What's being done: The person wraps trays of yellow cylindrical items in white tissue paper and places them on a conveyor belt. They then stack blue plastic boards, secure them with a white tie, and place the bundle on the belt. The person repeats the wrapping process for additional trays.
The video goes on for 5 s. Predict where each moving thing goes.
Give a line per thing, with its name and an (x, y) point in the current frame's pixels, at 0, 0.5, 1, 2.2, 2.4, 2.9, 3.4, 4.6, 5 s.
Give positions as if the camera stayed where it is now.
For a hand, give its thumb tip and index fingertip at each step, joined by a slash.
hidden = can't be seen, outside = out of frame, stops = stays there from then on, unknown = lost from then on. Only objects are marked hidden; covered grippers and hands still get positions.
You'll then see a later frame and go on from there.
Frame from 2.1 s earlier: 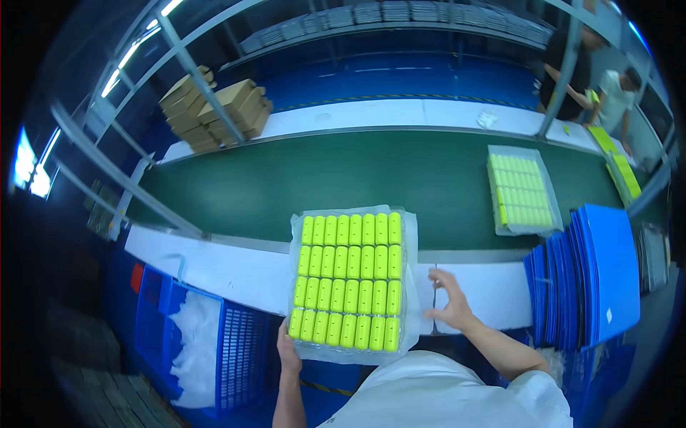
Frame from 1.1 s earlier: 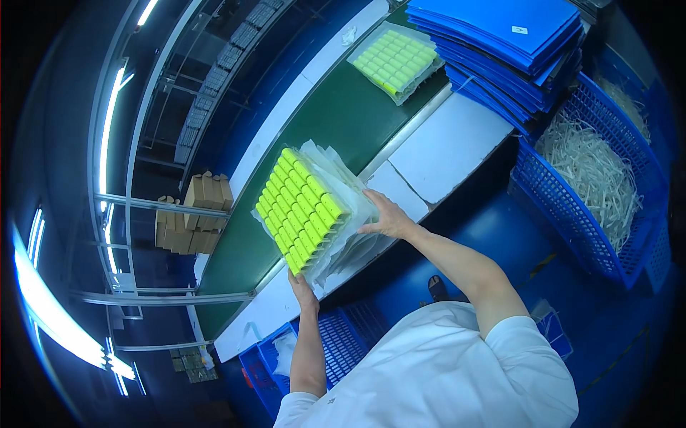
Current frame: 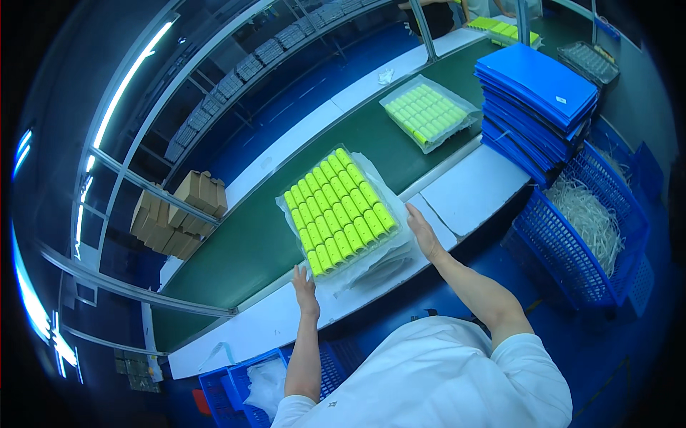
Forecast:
stack of trays of yellow cylindrical items: (340, 214) (345, 215) (357, 231) (334, 259) (345, 258) (358, 252) (352, 246) stops
white tissue sheet: hidden hidden hidden hidden hidden hidden hidden (281, 386) (261, 380)
left hand: (294, 275)/(299, 265) (307, 243)/(317, 230) (316, 266)/(326, 253) (287, 270)/(308, 268) (305, 282)/(324, 281) (343, 283)/(360, 284) (291, 356)/(294, 354) outside (263, 414)/(253, 421)
right hand: (406, 216)/(404, 202) (405, 224)/(405, 211) (419, 247)/(420, 229) (422, 242)/(418, 233) (418, 250)/(418, 249) (418, 252)/(412, 261) (469, 274)/(474, 282) (288, 383)/(274, 367) (264, 380)/(264, 378)

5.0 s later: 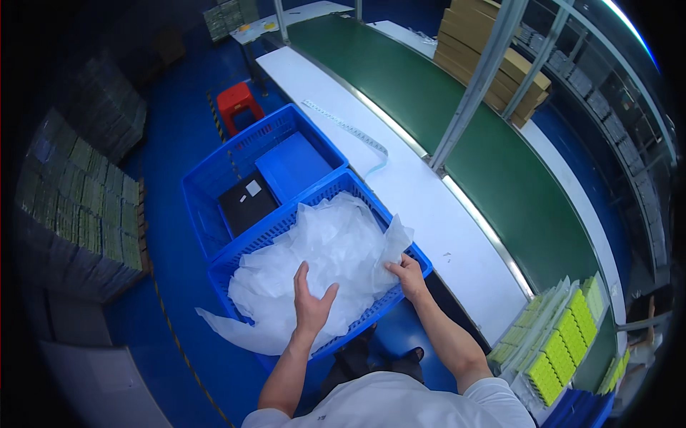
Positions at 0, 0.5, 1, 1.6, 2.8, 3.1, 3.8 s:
white tissue sheet: (381, 257) (488, 288) (520, 354) (522, 375) (550, 343) (558, 345) (564, 358)
left hand: (335, 287)/(306, 265) (486, 253)/(485, 260) (550, 331)/(545, 334) (530, 338)/(522, 341) (570, 311)/(566, 295) (558, 363)/(574, 342) (554, 363)/(569, 340)
right hand: (386, 265)/(384, 259) (487, 321)/(496, 306) (524, 368)/(519, 357) (534, 399)/(541, 381) (575, 350)/(572, 352) (581, 345)/(581, 346) (542, 420)/(547, 413)

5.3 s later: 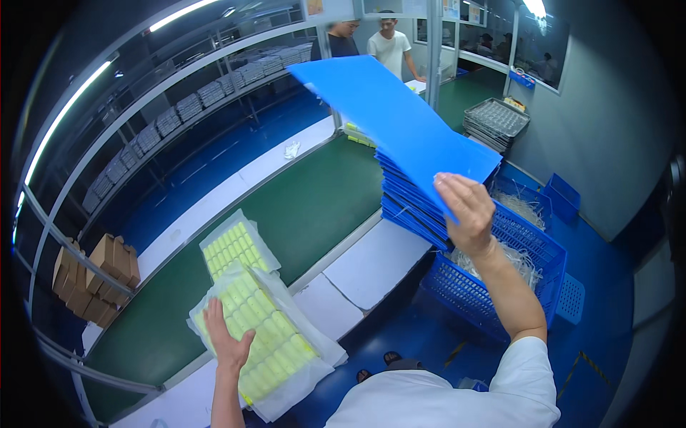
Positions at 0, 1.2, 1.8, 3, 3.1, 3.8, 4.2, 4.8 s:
blue plastic board: (391, 120) (250, 337) (253, 323) (260, 335) (261, 335) (248, 331) stops
white tie strap: hidden hidden hidden hidden hidden (492, 281) (545, 179) (521, 280)
left hand: (257, 331)/(218, 302) (235, 348)/(209, 342) (246, 329)/(224, 326) (271, 355)/(276, 354) (275, 356)/(280, 355) (366, 393)/(361, 394) (407, 334)/(396, 330) (515, 338)/(498, 283)
right hand: (450, 198)/(439, 183) (276, 308)/(285, 275) (278, 292)/(287, 264) (317, 344)/(316, 345) (318, 345)/(316, 346) (485, 285)/(481, 282) (556, 168)/(552, 168) (544, 222)/(548, 218)

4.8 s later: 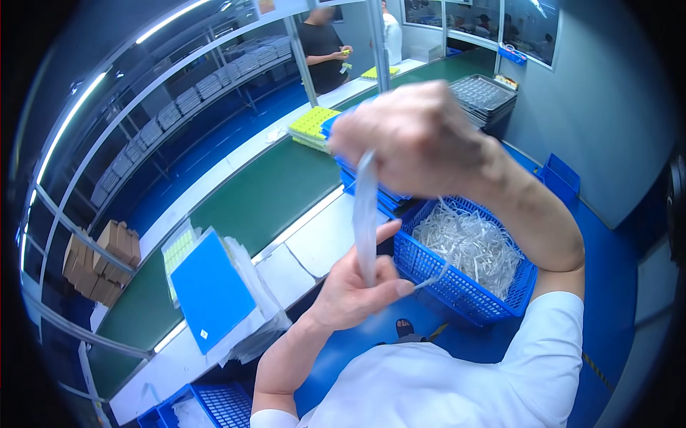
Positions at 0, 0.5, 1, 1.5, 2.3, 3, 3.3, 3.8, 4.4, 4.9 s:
stack of trays of yellow cylindrical items: (230, 296) (230, 296) (230, 296) (230, 296) (277, 309) (259, 282) stops
white tissue sheet: (218, 297) (218, 297) (218, 297) (218, 297) (273, 308) (259, 281) stops
blue plastic board: (211, 292) (211, 292) (211, 292) (211, 292) (268, 305) (256, 279) (262, 277) stops
white tie strap: (366, 209) (255, 311) (206, 334) (223, 288) (270, 302) (241, 280) (232, 281) (242, 282) (243, 273) (239, 267)
left hand: (390, 281)/(373, 223) (157, 354)/(155, 349) (191, 348)/(192, 349) (192, 306)/(199, 317) (212, 318)/(220, 329) (243, 319)/(249, 334) (222, 314)/(230, 327) (259, 330)/(254, 332) (231, 271)/(231, 266) (203, 263)/(199, 273)
right hand: (355, 142)/(359, 137) (462, 204)/(454, 181) (217, 327)/(224, 328) (257, 272)/(262, 280) (308, 349)/(312, 356) (238, 355)/(251, 354) (230, 269)/(237, 268) (243, 281)/(244, 280) (237, 268)/(239, 265) (235, 270)/(234, 261)

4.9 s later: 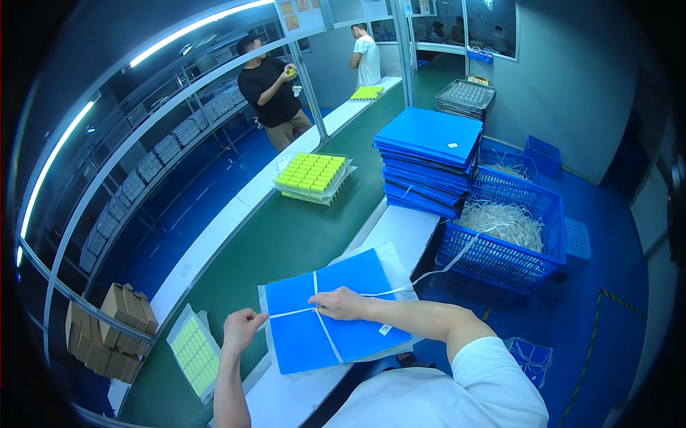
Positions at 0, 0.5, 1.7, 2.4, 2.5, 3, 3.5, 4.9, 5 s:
stack of trays of yellow cylindrical items: (334, 312) (336, 320) (364, 282) (360, 267) stops
white tissue sheet: (332, 311) (333, 321) (362, 280) (358, 267) stops
blue plastic board: (330, 310) (329, 321) (362, 279) (355, 265) stops
white tie strap: (316, 307) (316, 326) (361, 279) (352, 275) (351, 277) (354, 272) (351, 265) (357, 253) (358, 252)
left hand: (267, 316)/(262, 328) (269, 329)/(277, 331) (363, 331)/(368, 336) (342, 329)/(343, 328) (339, 328)/(346, 328) (334, 331)/(335, 326) (318, 315)/(330, 318) (333, 287)/(331, 282) (336, 292)/(333, 286)
right hand: (315, 312)/(310, 302) (419, 294)/(424, 298) (386, 359)/(381, 358) (337, 328)/(333, 331) (333, 330)/(330, 333) (336, 333)/(332, 338) (331, 320)/(327, 324) (339, 280)/(337, 281) (339, 279)/(336, 279)

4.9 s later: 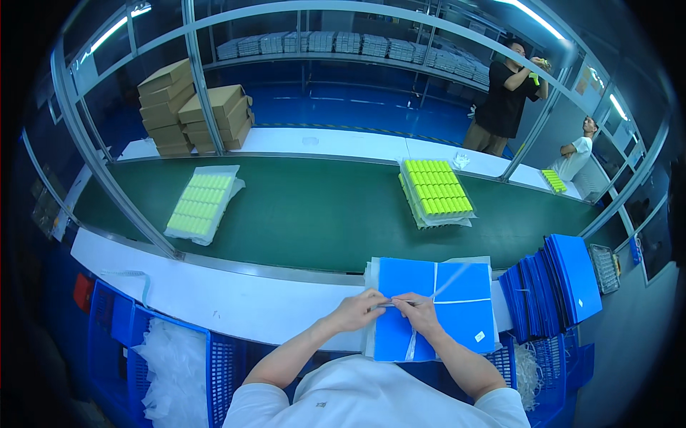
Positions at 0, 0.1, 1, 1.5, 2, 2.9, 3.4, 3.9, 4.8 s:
stack of trays of yellow cylindrical items: (433, 307) (433, 307) (433, 307) (433, 307) (433, 307) (433, 307) (458, 291) (465, 316) outside
white tissue sheet: (433, 306) (433, 306) (433, 306) (433, 306) (433, 306) (433, 306) (459, 289) (468, 315) outside
blue plastic board: (434, 304) (434, 304) (434, 304) (434, 304) (434, 304) (434, 304) (461, 288) (470, 316) outside
white tie strap: (433, 303) (434, 302) (446, 300) (452, 296) (463, 291) (458, 294) (458, 284) (458, 317) outside
left hand: (386, 302)/(390, 296) (383, 306)/(386, 300) (388, 300)/(390, 296) (387, 286)/(388, 293) (331, 235)/(342, 244) (460, 246)/(449, 246) (408, 254)/(402, 265) (407, 300)/(407, 294) (361, 395)/(354, 388)
right hand: (396, 302)/(394, 300) (397, 301)/(395, 298) (410, 309)/(401, 296) (400, 286)/(399, 285) (455, 288)/(456, 278) (463, 346)/(463, 342) (467, 303)/(481, 290) (443, 314)/(445, 315) outside

